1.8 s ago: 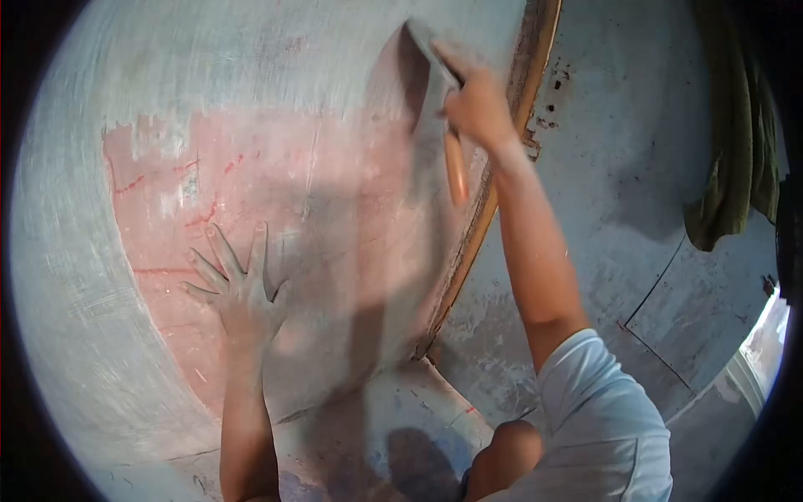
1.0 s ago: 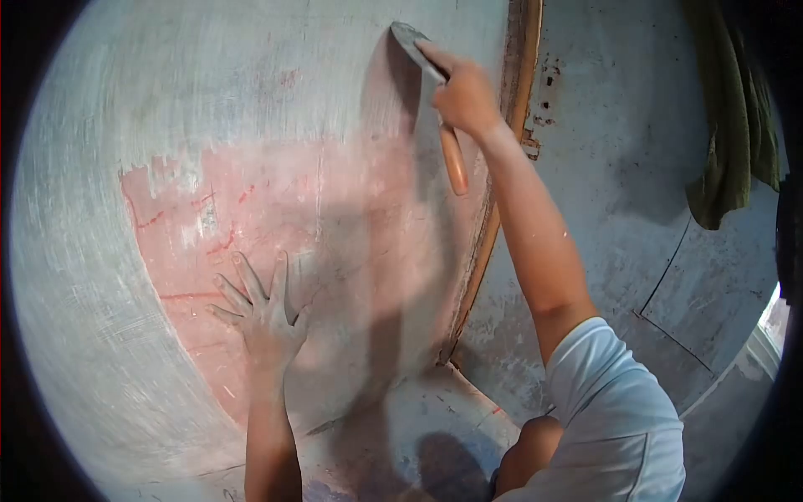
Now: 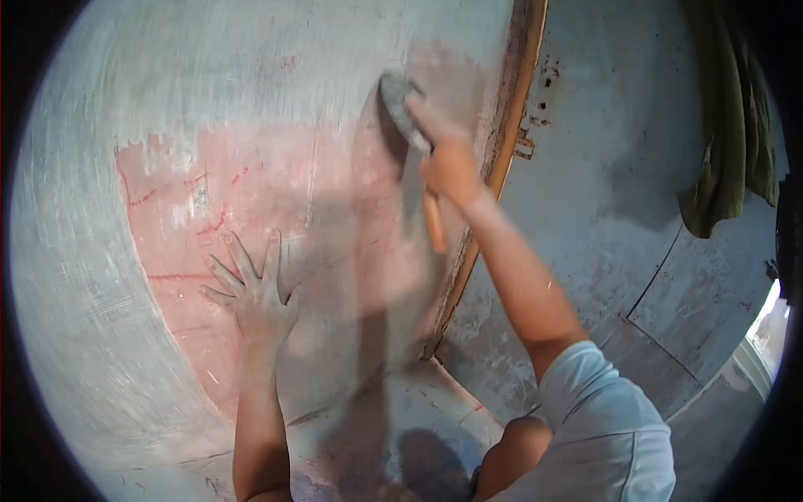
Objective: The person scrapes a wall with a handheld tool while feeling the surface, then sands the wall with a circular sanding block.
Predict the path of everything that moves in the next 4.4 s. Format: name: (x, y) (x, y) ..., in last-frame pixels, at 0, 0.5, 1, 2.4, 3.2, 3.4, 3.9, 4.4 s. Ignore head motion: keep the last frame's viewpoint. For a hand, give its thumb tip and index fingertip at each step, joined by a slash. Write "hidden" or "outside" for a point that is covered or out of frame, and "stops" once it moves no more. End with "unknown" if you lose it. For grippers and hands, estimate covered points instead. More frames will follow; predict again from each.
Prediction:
oval metal trowel with wooden handle: (414, 132) (396, 137) (471, 237) (486, 234) (475, 227) (487, 229) (496, 231) (395, 193)
left hand: (294, 290)/(270, 236) (300, 289)/(267, 236) (328, 189)/(336, 139) (403, 58)/(409, 19) (391, 210)/(380, 178) (450, 225)/(440, 226) (472, 253)/(470, 278) (393, 233)/(405, 256)
right hand: (434, 141)/(412, 92) (418, 155)/(409, 106) (473, 244)/(476, 209) (484, 237)/(486, 208) (480, 225)/(469, 212) (490, 227)/(483, 214) (487, 220)/(499, 190) (384, 202)/(394, 161)

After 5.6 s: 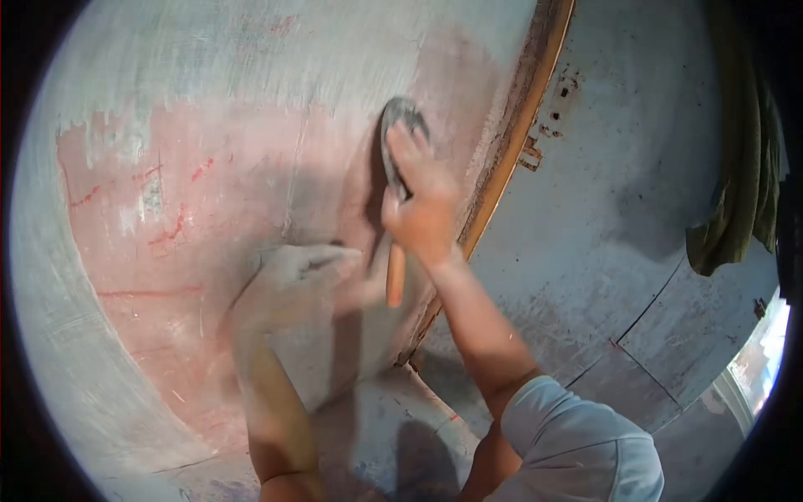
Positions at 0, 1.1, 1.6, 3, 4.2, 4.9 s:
oval metal trowel with wooden handle: (397, 173) (442, 83) (452, 75) (471, 62) (459, 80) (435, 135)
left hand: (346, 263)/(349, 263) (241, 200)/(267, 214) (234, 193)/(264, 205) (238, 191)/(265, 201) (249, 191)/(276, 201) (251, 190)/(279, 202)
right hand: (405, 174)/(394, 122) (439, 95)/(430, 50) (449, 88)/(435, 44) (471, 77)/(450, 40) (462, 98)/(442, 57) (449, 129)/(428, 89)

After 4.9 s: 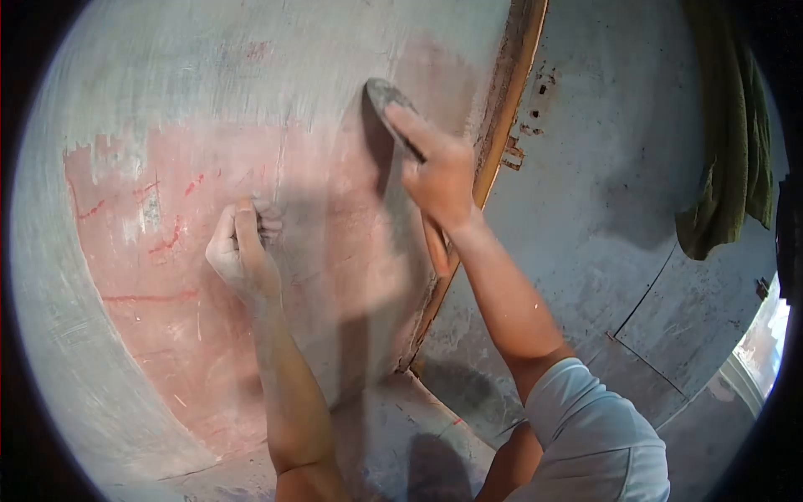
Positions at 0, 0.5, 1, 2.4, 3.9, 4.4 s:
oval metal trowel with wooden handle: (405, 141) (428, 90) (431, 75) (368, 182) (361, 204) (385, 196)
left hand: (238, 201)/(264, 211) (249, 200)/(274, 212) (250, 201)/(274, 213) (366, 236)/(380, 254) (363, 299)/(371, 300) (377, 277)/(401, 298)
right hand: (419, 134)/(395, 98) (430, 101)/(412, 64) (429, 83)/(415, 46) (348, 191)/(360, 143) (377, 192)/(383, 149) (381, 192)/(386, 149)

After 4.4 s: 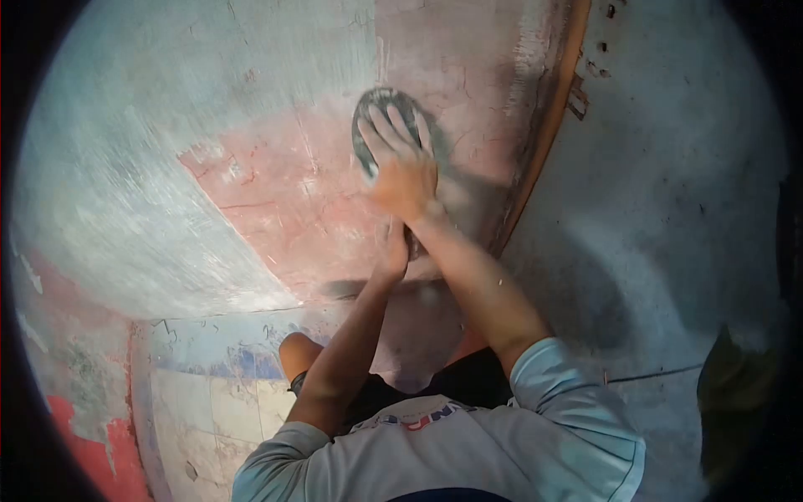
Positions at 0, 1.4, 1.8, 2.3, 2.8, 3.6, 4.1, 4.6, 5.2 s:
oval metal trowel with wooden handle: (389, 144) (375, 31) (389, 76) (390, 98) (388, 109) (383, 55) (385, 51) (382, 56) (386, 101)
left hand: (393, 205)/(410, 226) (390, 112)/(397, 136) (401, 152)/(415, 167) (399, 153)/(411, 171) (395, 167)/(412, 189) (391, 123)/(404, 145) (395, 123)/(407, 146) (383, 131)/(399, 154) (390, 156)/(406, 172)
right hand: (356, 152)/(362, 115) (335, 54)/(352, 4) (353, 92)/(359, 45) (352, 114)/(363, 64) (353, 130)/(361, 79) (343, 79)/(357, 33) (345, 78)/(353, 28) (340, 84)/(350, 32) (351, 116)/(353, 69)

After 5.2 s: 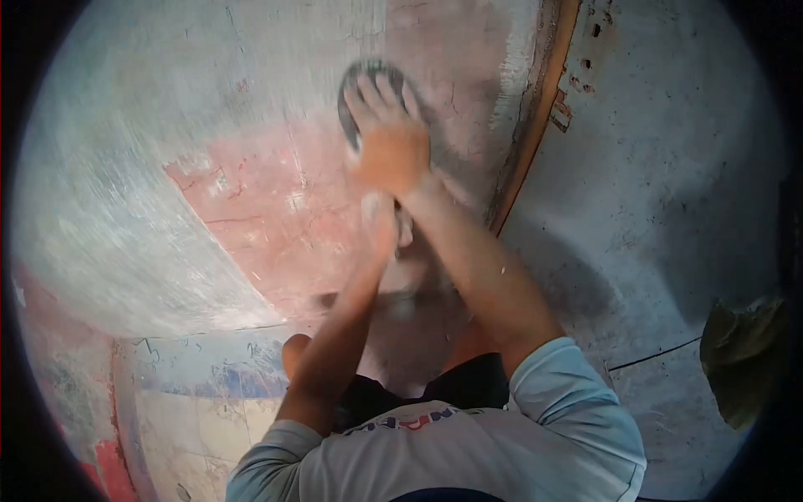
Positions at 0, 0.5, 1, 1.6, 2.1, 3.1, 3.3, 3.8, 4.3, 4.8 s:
oval metal trowel with wooden handle: (378, 115) (374, 106) (373, 97) (380, 140) (378, 136) (374, 129) (368, 63) (368, 67) (390, 131) (396, 149)
left hand: (380, 169)/(395, 185) (380, 161)/(398, 174) (379, 162)/(391, 178) (384, 164)/(398, 177) (386, 187)/(399, 202) (367, 175)/(381, 185) (377, 135)/(391, 155) (367, 146)/(382, 168) (401, 183)/(411, 202) (423, 176)/(427, 125)
right hand: (346, 129)/(350, 82) (342, 131)/(348, 82) (336, 122)/(344, 71) (351, 154)/(353, 112) (347, 151)/(349, 107) (344, 146)/(341, 100) (335, 96)/(336, 46) (336, 93)/(334, 45) (402, 221)/(421, 188) (397, 228)/(395, 205)

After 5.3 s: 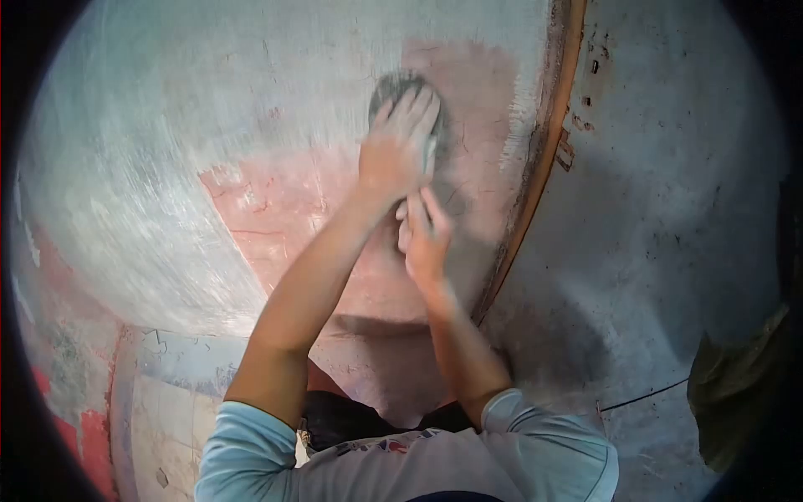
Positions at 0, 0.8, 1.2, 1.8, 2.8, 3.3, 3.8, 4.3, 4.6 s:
oval metal trowel with wooden handle: (405, 125) (410, 129) (417, 96) (420, 96) (416, 118) (415, 149) (413, 168) (407, 166) (410, 99)
left hand: (430, 144)/(436, 104) (433, 146)/(440, 110) (441, 112)/(448, 74) (444, 110)/(452, 73) (440, 133)/(448, 95) (434, 164)/(443, 126) (432, 183)/(441, 143) (425, 179)/(435, 144) (432, 120)/(442, 81)
right hand: (412, 201)/(409, 186) (414, 203)/(407, 199) (422, 171)/(412, 177) (423, 174)/(418, 171) (420, 194)/(420, 184) (420, 218)/(414, 216) (414, 236)/(413, 232) (409, 233)/(409, 232) (413, 180)/(410, 177)

